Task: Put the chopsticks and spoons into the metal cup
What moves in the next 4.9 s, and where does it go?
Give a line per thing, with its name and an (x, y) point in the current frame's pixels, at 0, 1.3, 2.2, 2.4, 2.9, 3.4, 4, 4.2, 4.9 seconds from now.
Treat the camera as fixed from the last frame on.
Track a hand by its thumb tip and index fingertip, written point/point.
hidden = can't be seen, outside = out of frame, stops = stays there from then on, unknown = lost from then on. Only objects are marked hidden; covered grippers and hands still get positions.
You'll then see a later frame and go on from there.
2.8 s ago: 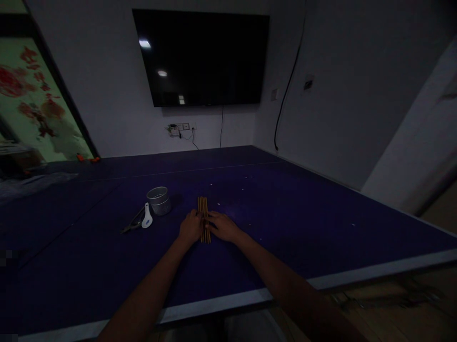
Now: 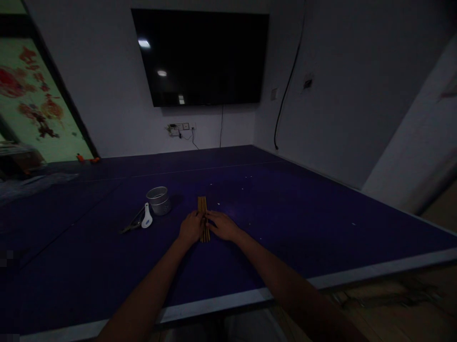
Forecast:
white ceramic spoon: (147, 217) (147, 211) (199, 200) (203, 206) (215, 208) (213, 212) stops
left hand: (203, 220)/(205, 216) (153, 216)/(146, 219) (202, 206)/(200, 199) (206, 210)/(206, 204) (207, 219)/(211, 215) stops
right hand: (206, 226)/(201, 217) (207, 221)/(202, 215) (205, 221)/(202, 202) (206, 222)/(200, 207) (213, 218)/(210, 210) (211, 221)/(208, 213) stops

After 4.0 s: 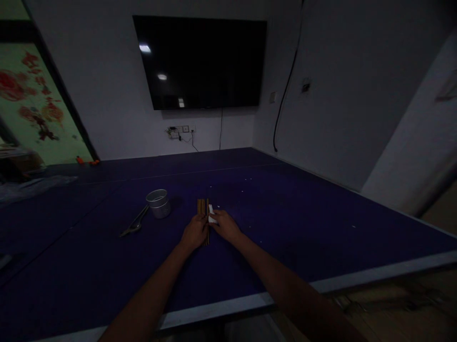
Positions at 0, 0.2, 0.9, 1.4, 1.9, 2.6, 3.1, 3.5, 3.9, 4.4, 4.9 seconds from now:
small metal spoon: (132, 224) (132, 224) (132, 224) (132, 224) (132, 224) (138, 217) (131, 212) (120, 188) (214, 197) (221, 200) (224, 204)
left hand: (207, 225)/(212, 217) (207, 226)/(212, 218) (209, 225)/(211, 218) (209, 225)/(211, 219) (201, 218)/(205, 212) (136, 224)/(129, 229) (128, 224)/(127, 224) (125, 206)/(121, 203) (203, 215)/(204, 209) (213, 221)/(214, 210) (212, 224)/(215, 219)
right hand: (211, 224)/(208, 216) (211, 224)/(207, 215) (211, 224)/(207, 215) (211, 224)/(206, 215) (211, 222)/(206, 215) (213, 220)/(208, 213) (213, 219)/(208, 214) (212, 216)/(207, 211) (211, 215)/(205, 210) (214, 207)/(212, 212) (225, 206)/(220, 209)

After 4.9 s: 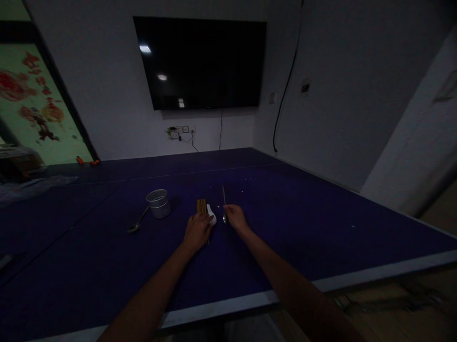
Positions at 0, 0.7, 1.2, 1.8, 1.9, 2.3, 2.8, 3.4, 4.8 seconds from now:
small metal spoon: (224, 204) (220, 214) stops
large metal spoon: (139, 221) (139, 221) (139, 221) (139, 221) (139, 221) (139, 221) (139, 221) (142, 217) (218, 206)
left hand: (212, 224)/(215, 219) (213, 226)/(216, 224) (212, 226)/(214, 222) (212, 226)/(214, 221) (212, 226)/(214, 221) (212, 226)/(215, 221) (160, 204)/(156, 202) (144, 221)/(138, 224) (207, 217)/(209, 215)
right hand: (225, 206)/(220, 209) (219, 214)/(217, 216) (219, 226)/(218, 221) (217, 220)/(216, 222) (217, 220)/(216, 222) (217, 220)/(217, 222) (218, 216)/(216, 214) (218, 213)/(216, 210) (211, 215)/(209, 213)

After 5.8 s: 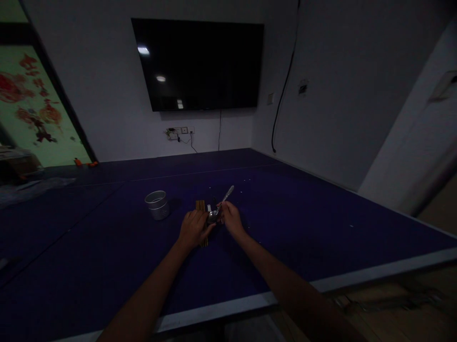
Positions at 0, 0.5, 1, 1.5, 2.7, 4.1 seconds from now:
large metal spoon: (221, 203) (220, 199) (225, 211) stops
metal cup: (158, 205) (158, 205) (158, 205) (158, 205) (157, 203) (230, 194)
left hand: (213, 224)/(209, 215) (210, 221)/(207, 218) (202, 217)/(199, 218) (186, 210)/(185, 209) (161, 208)/(157, 201) (204, 216)/(203, 205)
right hand: (222, 201)/(216, 207) (210, 212)/(210, 207) (223, 211)/(223, 210) (226, 214)/(223, 213) (226, 214)/(228, 217) (224, 203)/(239, 185)

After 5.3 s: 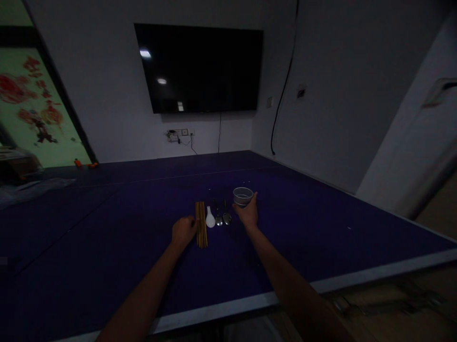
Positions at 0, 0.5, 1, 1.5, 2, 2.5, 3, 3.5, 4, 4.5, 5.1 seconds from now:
right hand: (234, 204)/(257, 192) (241, 199)/(240, 192) (222, 213)/(219, 211) (219, 211)/(219, 209) stops

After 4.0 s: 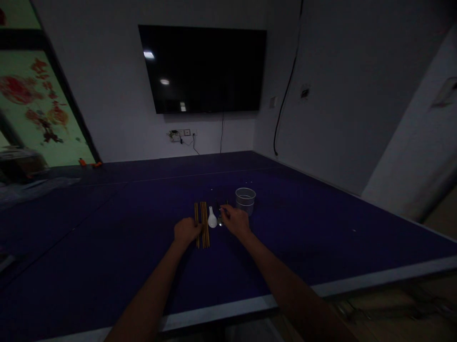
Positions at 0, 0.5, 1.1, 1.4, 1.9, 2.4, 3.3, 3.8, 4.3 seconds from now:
bunch of wooden chopsticks: (197, 224) (196, 224) (196, 224) (195, 223) (217, 214) (274, 187) (255, 187) stops
left hand: (200, 224)/(194, 229) (201, 224)/(194, 229) (199, 226)/(194, 229) (198, 224)/(194, 228) (214, 225)/(211, 224) (210, 217)/(204, 219) (206, 217)/(200, 221) (205, 222)/(200, 228) (205, 224)/(200, 230)
right hand: (222, 211)/(221, 207) (222, 211)/(221, 207) (222, 211)/(221, 207) (222, 211)/(220, 208) (212, 210)/(212, 220) (265, 186)/(259, 187) (254, 189)/(262, 186) (226, 205)/(227, 213) (218, 212)/(221, 221)

